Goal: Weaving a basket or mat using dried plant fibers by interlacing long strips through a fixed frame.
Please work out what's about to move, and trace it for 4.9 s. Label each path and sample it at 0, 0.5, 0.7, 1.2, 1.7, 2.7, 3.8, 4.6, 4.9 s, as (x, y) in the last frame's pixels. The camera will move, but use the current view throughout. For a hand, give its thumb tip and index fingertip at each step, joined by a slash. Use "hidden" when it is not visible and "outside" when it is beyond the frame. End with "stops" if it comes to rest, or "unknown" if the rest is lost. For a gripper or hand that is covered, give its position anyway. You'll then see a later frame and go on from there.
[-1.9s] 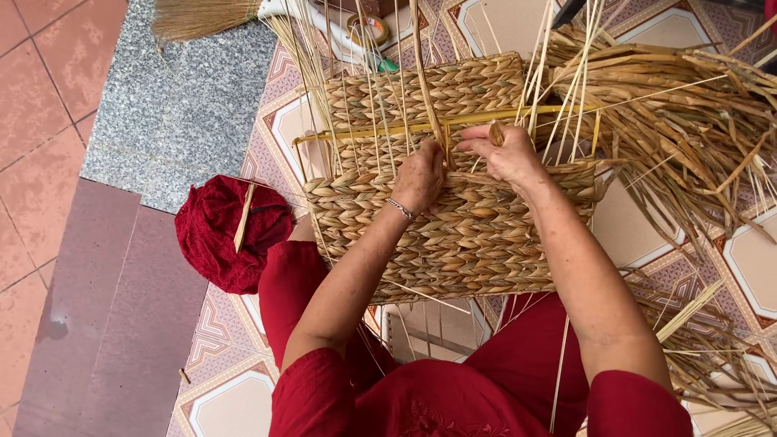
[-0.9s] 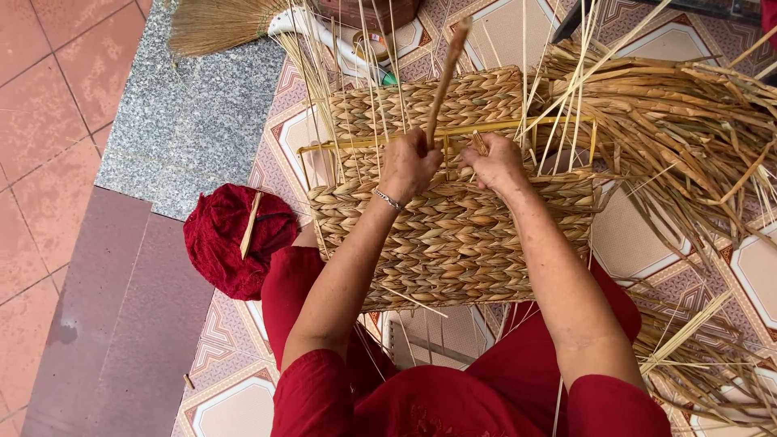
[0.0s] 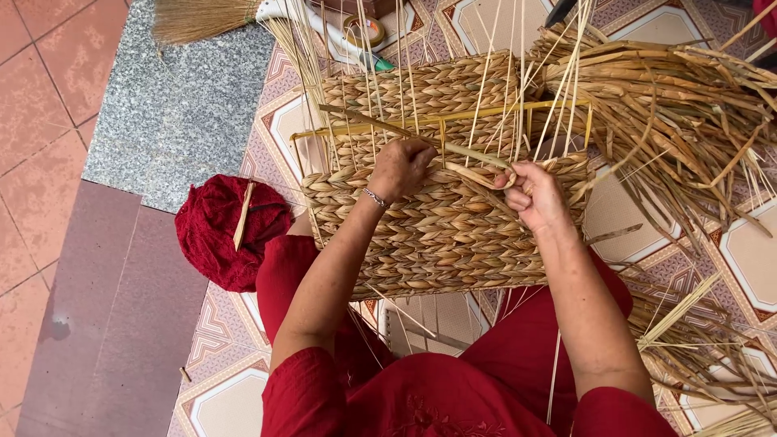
woven basket on yellow wire frame: (439, 194) (437, 190) (437, 190) (428, 191) (433, 185) (441, 178) (429, 180) stops
thick dried fiber strand: (419, 137) (455, 148) (478, 172) (512, 182) (512, 176) (488, 170) (512, 176) (503, 177) (511, 177)
left hand: (432, 154)/(433, 152) (435, 164)/(437, 161) (432, 166)/(433, 160) (426, 168)/(429, 161) (440, 178)/(443, 166) (440, 175)/(451, 154) (464, 166)/(455, 154) (446, 139)/(442, 132) (440, 131)/(433, 125)
right hand: (515, 163)/(507, 168) (526, 165)/(522, 174) (516, 175)/(514, 181) (604, 185)/(592, 186) (711, 139)/(706, 116) (474, 165)/(471, 159) (514, 136)/(529, 140) (531, 178)/(542, 181) (606, 181)/(622, 163)

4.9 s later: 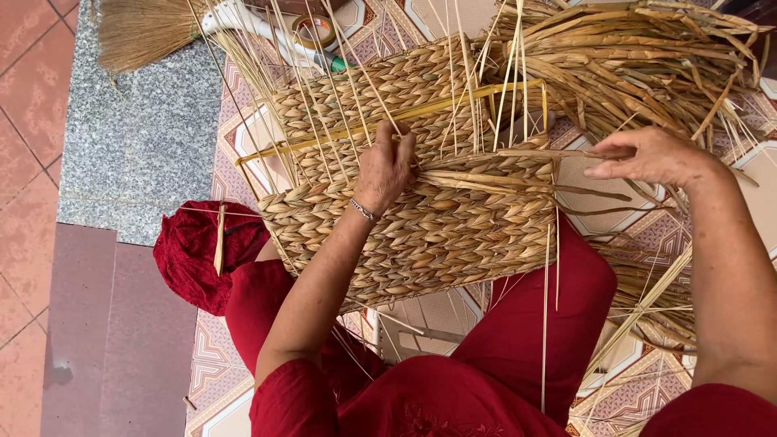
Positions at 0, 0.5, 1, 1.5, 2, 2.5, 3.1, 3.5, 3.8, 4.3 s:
thick dried fiber strand: (486, 177) (465, 179) hidden hidden hidden hidden hidden hidden hidden hidden
left hand: (407, 138)/(400, 133) (417, 155)/(422, 132) (444, 187)/(444, 166) (426, 156)/(426, 149) (430, 163)/(428, 151) (432, 169)/(426, 157) (432, 153)/(438, 142) (457, 182)/(452, 167) (446, 150)/(443, 144) (438, 150)/(432, 140)
right hand: (585, 170)/(601, 148) (478, 190)/(482, 184) (476, 118)/(482, 122) (513, 147)/(516, 144) (520, 155)/(528, 113) (461, 161)/(476, 148) (496, 182)/(499, 175) (492, 121)/(493, 125) (496, 148)/(498, 149) (472, 165)/(486, 153)

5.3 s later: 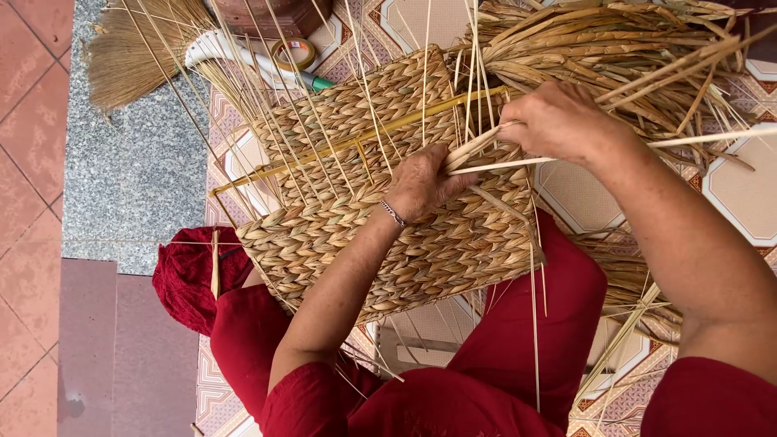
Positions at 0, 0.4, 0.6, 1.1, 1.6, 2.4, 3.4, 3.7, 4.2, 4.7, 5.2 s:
woven basket on yellow wire frame: (380, 202) (379, 201) (379, 201) (373, 199) (376, 201) (371, 204) (404, 216) (395, 222) (396, 216) (411, 193) (408, 175)
long golden dried fiber strand: hidden hidden hidden hidden hidden hidden (532, 204) (562, 185) (589, 192) (576, 153) (567, 168)
left hand: (470, 185)/(453, 171) (442, 165)/(435, 161) (441, 167)/(430, 161) (433, 147)/(420, 111) (465, 184)/(457, 167) (443, 153)/(436, 145) (417, 160)/(416, 156) (411, 164)/(410, 160) (422, 165)/(423, 161) (432, 164)/(432, 156) (437, 155)/(439, 146)
right hand: (505, 125)/(517, 131) (474, 162)/(480, 145) (459, 160)/(480, 143) (486, 189)/(495, 175) (497, 113)/(499, 115) (493, 151)/(511, 152) (534, 217)/(535, 208) (571, 211)/(569, 209) (616, 213)/(615, 204) (562, 177)/(557, 168) (534, 141)/(534, 142)

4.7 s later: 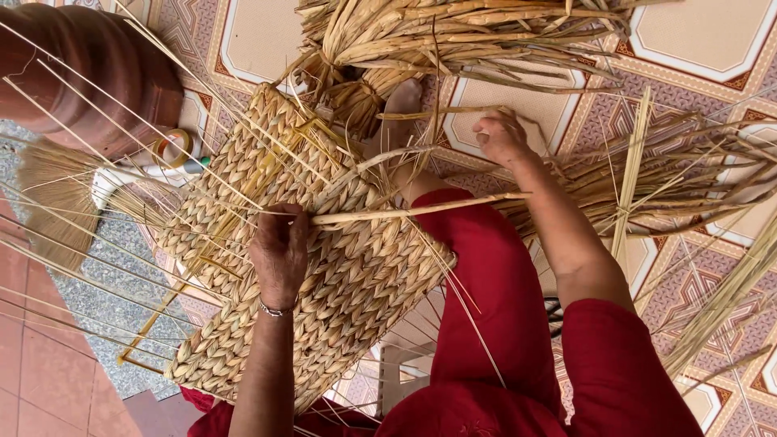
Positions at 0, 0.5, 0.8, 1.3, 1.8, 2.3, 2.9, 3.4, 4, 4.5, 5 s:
woven basket on yellow wire frame: (294, 249) (285, 234) (282, 243) (278, 245) (281, 244) (281, 250) (280, 252) (278, 256) (268, 257) (268, 257) (278, 253)
long golden dried fiber strand: (486, 110) (490, 125) outside (421, 124) (429, 122) (417, 120) (422, 101) (407, 140) hidden hidden hidden
left hand: (303, 213)/(299, 207) (305, 203)/(302, 194) (321, 197)/(314, 196) (331, 206)/(325, 203) (323, 180)/(314, 182) (334, 175)/(334, 158) (338, 185)/(339, 182) (349, 176)/(335, 168) (335, 190)/(323, 194) (268, 168)/(302, 173) (332, 167)/(301, 147)
right hand: (483, 139)/(475, 133) (448, 114)/(448, 115) (580, 16)/(570, 17) (337, 182)/(345, 175) (338, 179)/(340, 169) (370, 185)/(373, 174) (341, 127)/(353, 129) (376, 138)/(405, 129) (354, 163)/(369, 142) (378, 156)/(388, 150) (394, 155)/(403, 153)

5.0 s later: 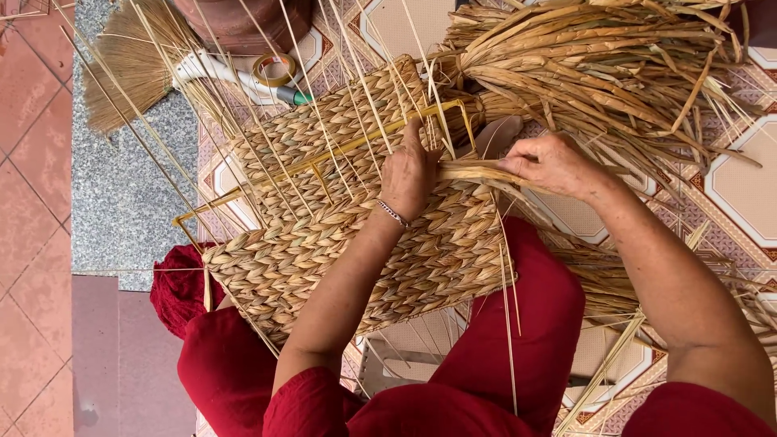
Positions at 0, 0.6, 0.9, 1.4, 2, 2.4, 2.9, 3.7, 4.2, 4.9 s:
left hand: (436, 155)/(419, 124) (438, 157)/(446, 146) (458, 179)/(456, 156) (442, 159)/(438, 148) (451, 152)/(427, 113) (471, 166)/(479, 137) (468, 148)/(455, 132) (465, 160)/(459, 161) (447, 183)/(455, 175) (460, 160)/(462, 151)
right hand: (505, 169)/(510, 169) (496, 187)/(502, 172) (479, 125)/(479, 124) (482, 149)/(488, 135) (479, 164)/(489, 147) (512, 200)/(515, 181) (483, 121)/(477, 121) (483, 124)/(486, 118) (529, 120)/(516, 132) (490, 168)/(490, 164)

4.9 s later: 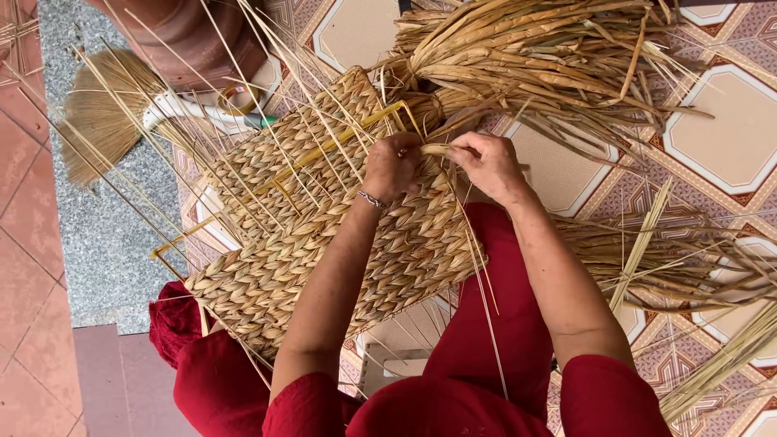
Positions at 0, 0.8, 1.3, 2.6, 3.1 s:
woven basket on yellow wire frame: (328, 221) (333, 221) (332, 213) (346, 236) (353, 239)
thin pale bamboo stick: (641, 245) (641, 245) (641, 245) (609, 223) (596, 242)
left hand: (419, 151)/(420, 142) (214, 269)/(202, 270) (215, 261)/(222, 265) (380, 189)/(376, 184) (382, 195)/(379, 183)
right hand: (449, 155)/(450, 151) (440, 133)/(443, 136) (452, 153)/(452, 159) (587, 274)/(585, 273) (586, 270)/(589, 268)

